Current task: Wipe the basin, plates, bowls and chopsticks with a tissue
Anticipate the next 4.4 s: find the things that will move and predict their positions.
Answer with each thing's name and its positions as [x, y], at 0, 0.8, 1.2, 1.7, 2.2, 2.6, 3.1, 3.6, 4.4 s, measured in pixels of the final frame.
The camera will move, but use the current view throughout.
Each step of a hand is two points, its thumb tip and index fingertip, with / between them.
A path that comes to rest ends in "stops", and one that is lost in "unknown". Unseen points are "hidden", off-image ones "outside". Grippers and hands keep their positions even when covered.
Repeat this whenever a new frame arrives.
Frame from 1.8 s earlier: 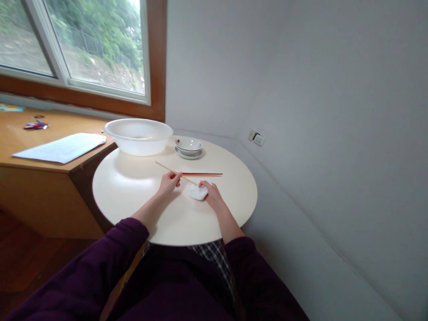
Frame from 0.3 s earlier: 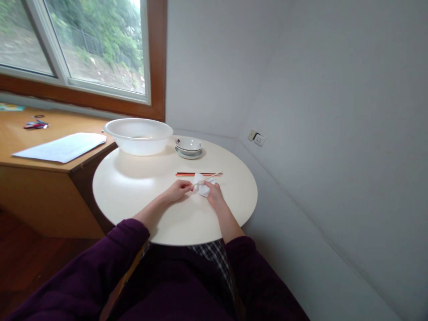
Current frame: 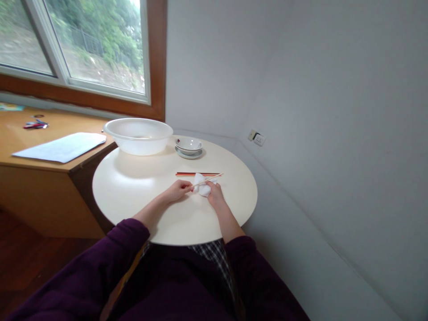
light wooden chopstick: [205, 182] [204, 176] [204, 180] [204, 181] [205, 181] [205, 181] [190, 165] [183, 171] [192, 179]
white tissue: [202, 185] [202, 177] [204, 179] [208, 177] [225, 177] [225, 178] [225, 176] [201, 181] [208, 180]
left hand: [196, 188]/[191, 194] [194, 185]/[192, 190] [196, 188]/[195, 192] [195, 188]/[192, 193] [194, 186]/[189, 193] [194, 185]/[192, 192] [190, 174]/[189, 182] [195, 180]/[194, 185] [177, 180]/[178, 183]
right hand: [206, 181]/[208, 179] [211, 176]/[206, 175] [195, 186]/[196, 181] [199, 182]/[203, 179] [216, 175]/[217, 178] [217, 176]/[219, 178] [220, 176]/[221, 178] [195, 183]/[192, 188] [212, 181]/[207, 182]

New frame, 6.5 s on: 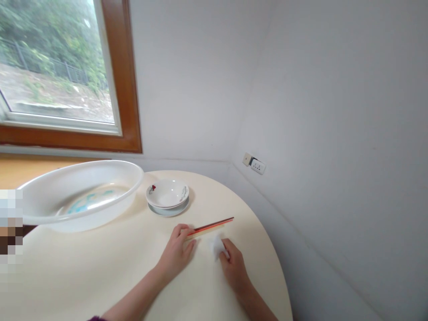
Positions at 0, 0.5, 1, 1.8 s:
white tissue: [219, 246] [201, 256] [197, 267] [234, 265]
left hand: [193, 240]/[196, 233] [196, 257]/[197, 246] [192, 259]/[187, 269] [172, 271]/[165, 283]
right hand: [222, 253]/[217, 251] [209, 265]/[203, 268] [192, 275]/[190, 257] [237, 248]/[234, 231]

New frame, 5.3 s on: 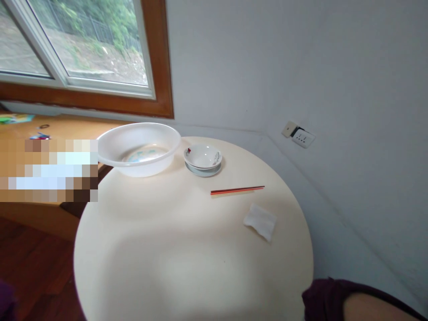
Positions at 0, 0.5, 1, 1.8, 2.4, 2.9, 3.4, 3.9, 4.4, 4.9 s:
stack of white floral bowls: [203, 158] [203, 158] [203, 158] [203, 158] [202, 157] [204, 158] [236, 147] [247, 164] [243, 165] [242, 163]

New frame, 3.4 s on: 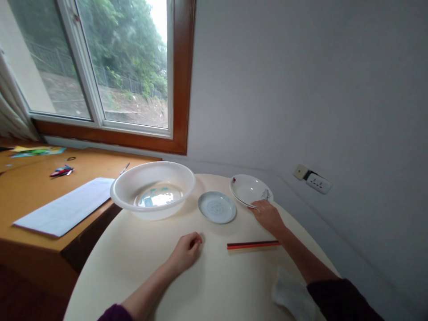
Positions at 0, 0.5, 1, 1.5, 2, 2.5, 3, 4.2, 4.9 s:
bunch of red, brown and pale chopsticks: [255, 245] [255, 245] [255, 245] [255, 245] [255, 245] [255, 244] [255, 246] [216, 242] [216, 241]
stack of white floral bowls: [251, 191] [263, 209] stops
right hand: [250, 206]/[251, 207] [264, 225]/[265, 226] [260, 225]/[261, 227] [269, 229]/[263, 218] [258, 250]/[249, 244] [254, 248]/[250, 244] [253, 244]/[250, 247] [202, 244]/[201, 243] [201, 245]/[200, 240]

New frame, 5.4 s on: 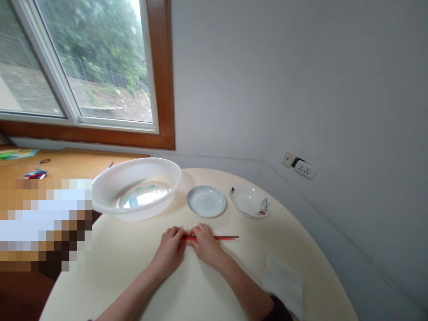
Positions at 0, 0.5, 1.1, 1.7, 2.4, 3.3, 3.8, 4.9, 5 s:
bunch of red, brown and pale chopsticks: [208, 238] [209, 240] [210, 241] [211, 242] [211, 243] [212, 245] [212, 246] [193, 214] [200, 220]
left hand: [184, 241]/[189, 238] [184, 240]/[189, 240] [182, 241]/[188, 242] [181, 244]/[188, 242] [181, 245]/[185, 244] stops
right hand: [189, 242]/[189, 236] [190, 241]/[191, 238] [189, 241]/[191, 238] [190, 240]/[192, 240] [189, 242]/[189, 241] [185, 242]/[190, 244] [185, 243]/[191, 244] [183, 243]/[188, 226] [183, 244]/[187, 226]

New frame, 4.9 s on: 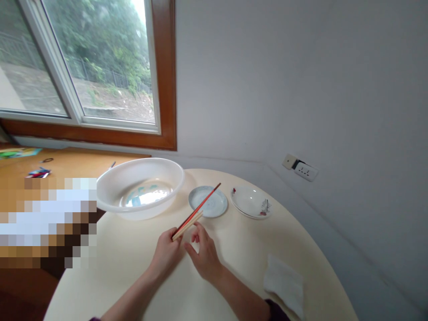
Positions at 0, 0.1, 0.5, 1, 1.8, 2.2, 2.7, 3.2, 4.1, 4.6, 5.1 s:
bunch of red, brown and pale chopsticks: [195, 214] [202, 220] [210, 230] [208, 225] [202, 216] [197, 215] [196, 214] [197, 211] [171, 217] [164, 221] [159, 222]
left hand: [184, 235]/[183, 241] [183, 241]/[185, 243] [187, 242]/[188, 247] [197, 245]/[201, 240] [195, 244]/[196, 246] [195, 244]/[196, 248] [193, 244]/[194, 244] [193, 245]/[197, 236] [191, 234]/[191, 236] [187, 233]/[185, 237] [186, 233]/[183, 234]
right hand: [186, 241]/[191, 225] [185, 243]/[190, 225] [188, 238]/[183, 237] [190, 237]/[186, 236] [191, 234]/[190, 232] [190, 235]/[188, 234] [189, 236]/[187, 236] [189, 237]/[186, 237] [189, 243]/[181, 237] unknown

